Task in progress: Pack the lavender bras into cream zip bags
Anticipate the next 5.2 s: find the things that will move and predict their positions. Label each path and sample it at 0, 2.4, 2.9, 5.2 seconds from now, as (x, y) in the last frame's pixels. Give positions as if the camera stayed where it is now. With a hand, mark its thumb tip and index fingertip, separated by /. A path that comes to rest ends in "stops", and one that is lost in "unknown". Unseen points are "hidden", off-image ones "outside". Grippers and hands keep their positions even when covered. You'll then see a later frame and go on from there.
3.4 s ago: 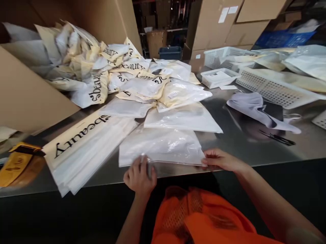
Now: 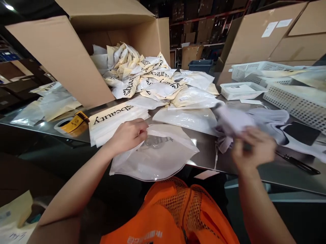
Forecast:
cream zip bag: (155, 152) (146, 149) (150, 145) (173, 134)
lavender bra: hidden (214, 139) (211, 136) (205, 155)
left hand: (145, 131)/(147, 135) (137, 163)/(133, 149) (143, 145)/(143, 136) (165, 155)/(160, 167)

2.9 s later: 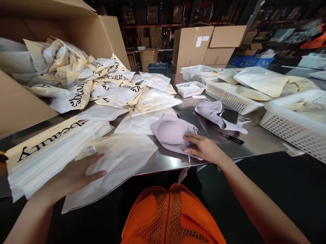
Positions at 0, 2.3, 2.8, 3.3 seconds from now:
cream zip bag: (112, 168) (131, 153) stops
lavender bra: (176, 134) (173, 157) (164, 137) (162, 156)
left hand: (105, 169)/(104, 155) (134, 172)/(129, 190) (93, 148)/(87, 148) unknown
right hand: (185, 150)/(183, 138) (235, 150)/(234, 156) (237, 119)/(251, 118) (195, 162)/(191, 177)

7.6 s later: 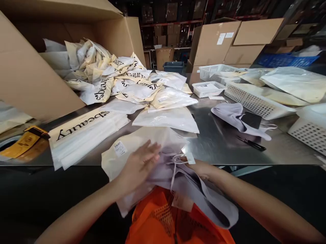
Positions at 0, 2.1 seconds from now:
cream zip bag: (138, 159) (200, 142)
lavender bra: (186, 183) (193, 154)
left hand: (157, 156)/(163, 148) (178, 161)/(173, 140)
right hand: (173, 161)/(173, 159) (205, 150)/(202, 152)

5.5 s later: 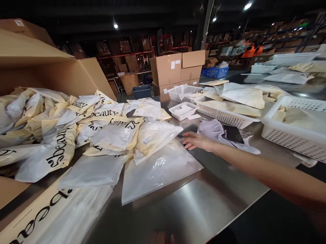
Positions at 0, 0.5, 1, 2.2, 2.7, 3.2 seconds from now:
cream zip bag: (155, 138) (156, 162) (178, 203) (185, 214) (198, 215) (201, 226)
right hand: (182, 137)/(183, 136) (172, 184)/(176, 182) (223, 241)/outside (254, 201)/(246, 211) (243, 236)/(237, 233) (243, 218)/(222, 202)

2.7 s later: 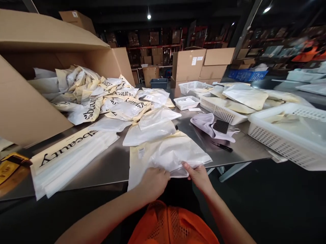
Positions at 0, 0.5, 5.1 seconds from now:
cream zip bag: (166, 157) (166, 161) (120, 137)
left hand: (166, 177)/(166, 181) (180, 166)/(178, 170) (171, 162)/(171, 150)
right hand: (183, 162)/(185, 169) (187, 154)/(183, 154) (235, 122)/(252, 116)

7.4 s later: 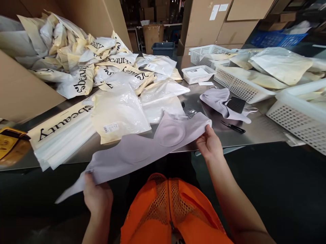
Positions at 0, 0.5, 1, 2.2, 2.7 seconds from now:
lavender bra: (148, 146) (155, 122) (155, 108) (173, 140) hidden
right hand: (207, 127)/(206, 124) (180, 104)/(177, 105) (187, 86)/(185, 88) (234, 143)/(235, 145) (214, 144)/(240, 152)

